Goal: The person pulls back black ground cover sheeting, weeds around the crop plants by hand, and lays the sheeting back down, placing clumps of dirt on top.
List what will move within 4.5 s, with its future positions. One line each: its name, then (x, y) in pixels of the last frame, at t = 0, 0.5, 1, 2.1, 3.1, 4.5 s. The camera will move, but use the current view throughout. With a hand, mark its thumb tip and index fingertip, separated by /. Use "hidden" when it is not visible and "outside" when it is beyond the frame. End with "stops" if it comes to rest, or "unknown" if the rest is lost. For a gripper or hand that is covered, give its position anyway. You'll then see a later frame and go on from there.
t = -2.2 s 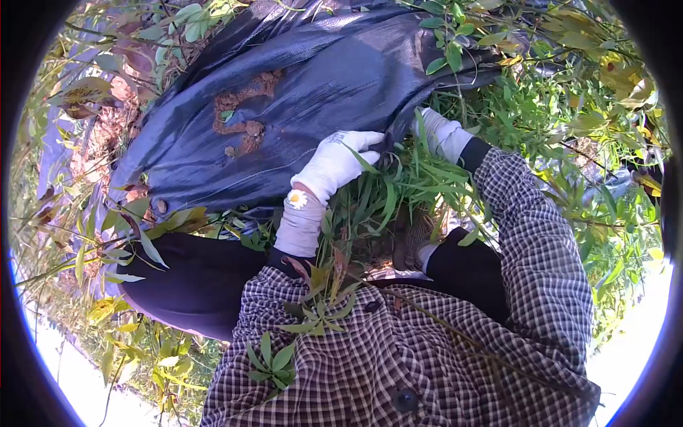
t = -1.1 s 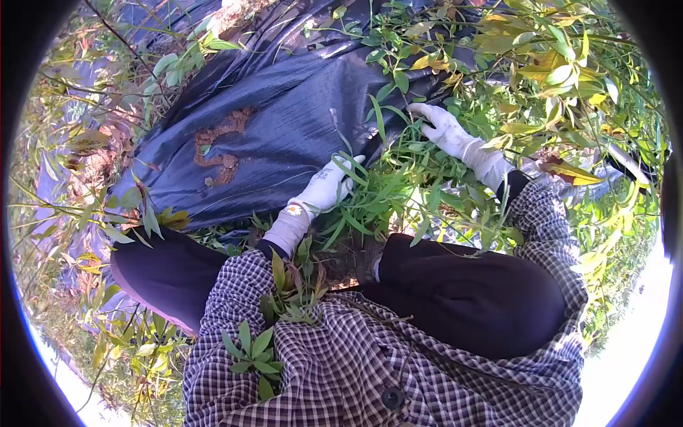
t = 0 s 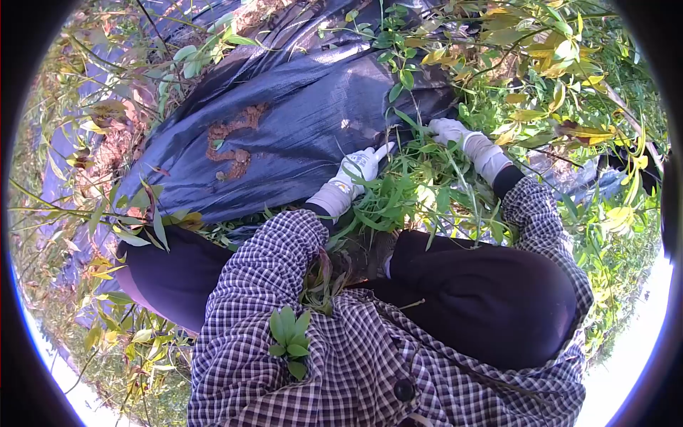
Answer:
black ground cover sheet: (293, 133) (301, 127) (306, 125) (246, 154) (259, 151) (250, 157)
left hand: (380, 174)/(389, 141) (374, 162)/(389, 139) (388, 149)/(400, 131) (341, 263)/(331, 230) (335, 273)/(326, 246) (241, 248)/(245, 238)
right hand: (432, 141)/(425, 134) (432, 138)/(420, 132) (433, 134)/(419, 125) (375, 171)/(364, 169) (251, 224)/(250, 213) (237, 235)/(237, 233)

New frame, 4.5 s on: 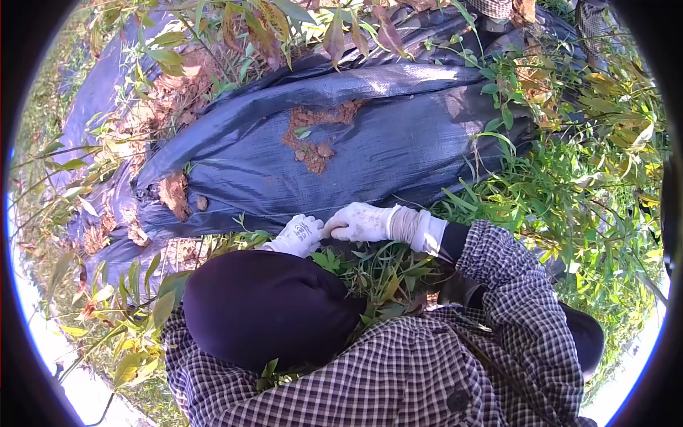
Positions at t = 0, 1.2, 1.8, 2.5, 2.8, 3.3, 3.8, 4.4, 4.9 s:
black ground cover sheet: (352, 149) (376, 126) (458, 94) stops
large reddish dirt clump: hidden hidden hidden hidden hidden hidden hidden (517, 220) (475, 85)
bunch of green grassy weeds: (496, 192) (496, 192) (496, 192) (496, 192) (523, 180) (501, 186) (508, 185) (495, 176) (495, 176)
left hand: (317, 245)/(325, 236) (349, 185)/(357, 177) (466, 180)/(461, 179) (466, 162)/(486, 167) (467, 165)/(485, 170) (478, 171)/(488, 172) (516, 166)/(524, 169) (582, 154)/(573, 138) (596, 222)/(597, 201)
right hand: (338, 233)/(331, 230) (494, 181)/(489, 173) (485, 205)/(497, 195) (495, 216)/(493, 212) (475, 228)/(483, 221) (456, 271)/(464, 267) (439, 303)/(432, 284) (534, 256)/(526, 227) (479, 121)/(477, 112)

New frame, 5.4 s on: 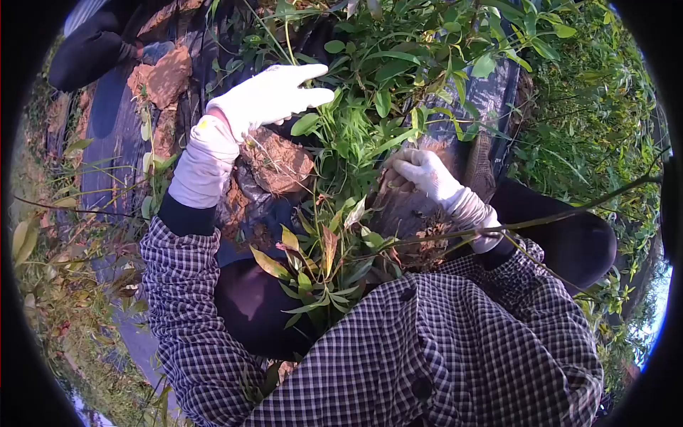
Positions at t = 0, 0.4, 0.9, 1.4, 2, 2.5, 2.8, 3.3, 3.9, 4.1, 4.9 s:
dirt-stained black ground cover sheet: (411, 208) (424, 224) (416, 218) (411, 220) (426, 209) (423, 217) (419, 208) (422, 216) (426, 210) (426, 203) (428, 214)
bunch of green grassy weeds: (347, 133) (347, 133) (347, 133) (347, 133) (347, 133) (347, 133) (347, 133) (346, 151) (332, 157) (331, 141) (335, 198)
left hand: (327, 93)/(321, 64) (400, 194)/(389, 196) (349, 199)/(347, 188) (335, 204)/(344, 181) (336, 208)/(356, 183) (389, 226)/(377, 199) (385, 222)/(370, 212) (386, 228)/(380, 223) (384, 224)/(378, 219) (386, 222)/(379, 215) (396, 226)/(388, 219)
right hand: (392, 165)/(383, 167) (389, 172)/(386, 155) (396, 173)/(392, 164) (400, 172)/(393, 164) (412, 184)/(406, 171) (419, 197)/(407, 178) (397, 177)/(387, 157) (361, 191)/(360, 147) (352, 181)/(350, 156) (349, 162)/(351, 135) (370, 205)/(365, 202)

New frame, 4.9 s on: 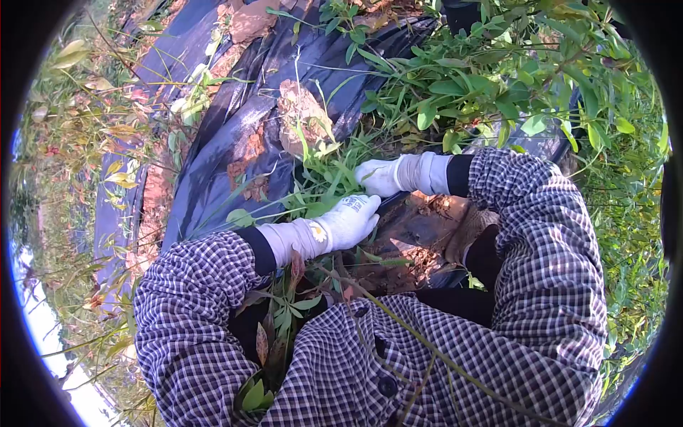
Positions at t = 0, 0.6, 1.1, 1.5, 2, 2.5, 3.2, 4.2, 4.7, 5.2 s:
bunch of green grassy weeds: (336, 171) (346, 167) (332, 175) (339, 175) (329, 176) (347, 173) (316, 186) (336, 174) stops
left hand: (376, 217)/(372, 208) (372, 213)/(367, 203) (371, 215)/(365, 206) (368, 215)/(363, 208) (368, 219)/(364, 210) (364, 220)/(362, 211) (363, 220)/(362, 211) (363, 215)/(362, 204) (355, 217)/(355, 210) (363, 216)/(358, 206)
right hand: (364, 191)/(362, 187) (388, 193)/(386, 193) (355, 187)/(352, 182) (363, 189)/(356, 188) (345, 174)/(348, 166) (389, 170)/(391, 167) (343, 201)/(333, 199) (365, 201)/(360, 196) (381, 159)/(365, 162) (377, 181)/(370, 173)

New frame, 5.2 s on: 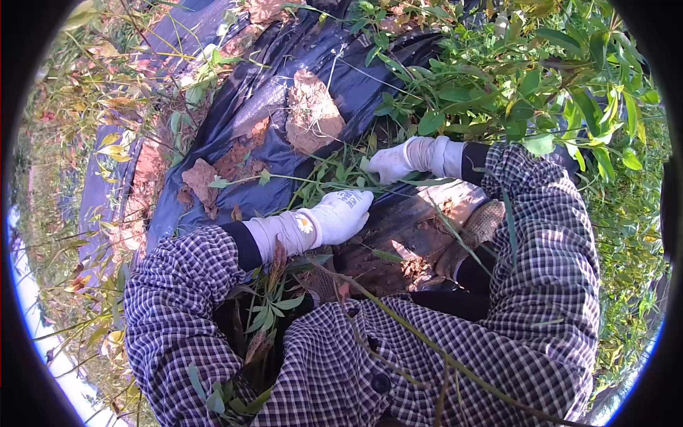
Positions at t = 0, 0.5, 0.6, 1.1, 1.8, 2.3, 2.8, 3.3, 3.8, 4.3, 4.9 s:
dirt-stained black ground cover sheet: (411, 230) (410, 231) (411, 234) (404, 228) (402, 229) (395, 209) (382, 202) (389, 208) (401, 209) (399, 206) (389, 206)
bunch of green grassy weeds: (347, 171) (352, 172) (354, 171) (354, 171) (329, 175) (365, 143) stops
left hand: (366, 216)/(363, 206) (367, 212)/(363, 204) (366, 214)/(363, 207) (367, 216)/(364, 204) (363, 219)/(366, 205) (353, 176)/(350, 176) stops
right hand: (382, 185)/(375, 176) (378, 168)/(373, 166) (377, 152)/(367, 149) (378, 161)/(375, 158) (360, 190)/(349, 183) (397, 167)/(391, 169) (421, 181)/(406, 158) (421, 200)/(402, 184) (382, 141)/(367, 120) (387, 142)/(392, 136) (391, 166)/(384, 150)

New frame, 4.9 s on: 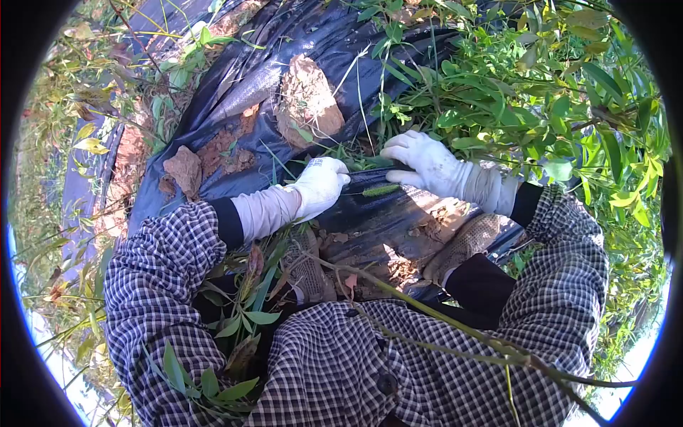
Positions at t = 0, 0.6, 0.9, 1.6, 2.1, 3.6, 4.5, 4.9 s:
dirt-stained black ground cover sheet: (384, 219) (362, 237) (376, 235) (378, 243) (375, 238) (404, 171) (427, 169) (411, 187)
left hand: (348, 180)/(344, 182) (242, 224)/(246, 211) (223, 195)/(234, 187) (219, 169)/(237, 159) (228, 176)/(238, 165) (380, 88)/(370, 81) (415, 104)/(416, 83) (415, 123)/(422, 112)
right hand: (391, 177)/(384, 158) (372, 179)/(370, 170) (380, 178)/(371, 168) (315, 208)/(306, 190) (315, 197)/(319, 183) (332, 163)/(330, 160) (345, 152)/(336, 137) (434, 129)/(435, 141)

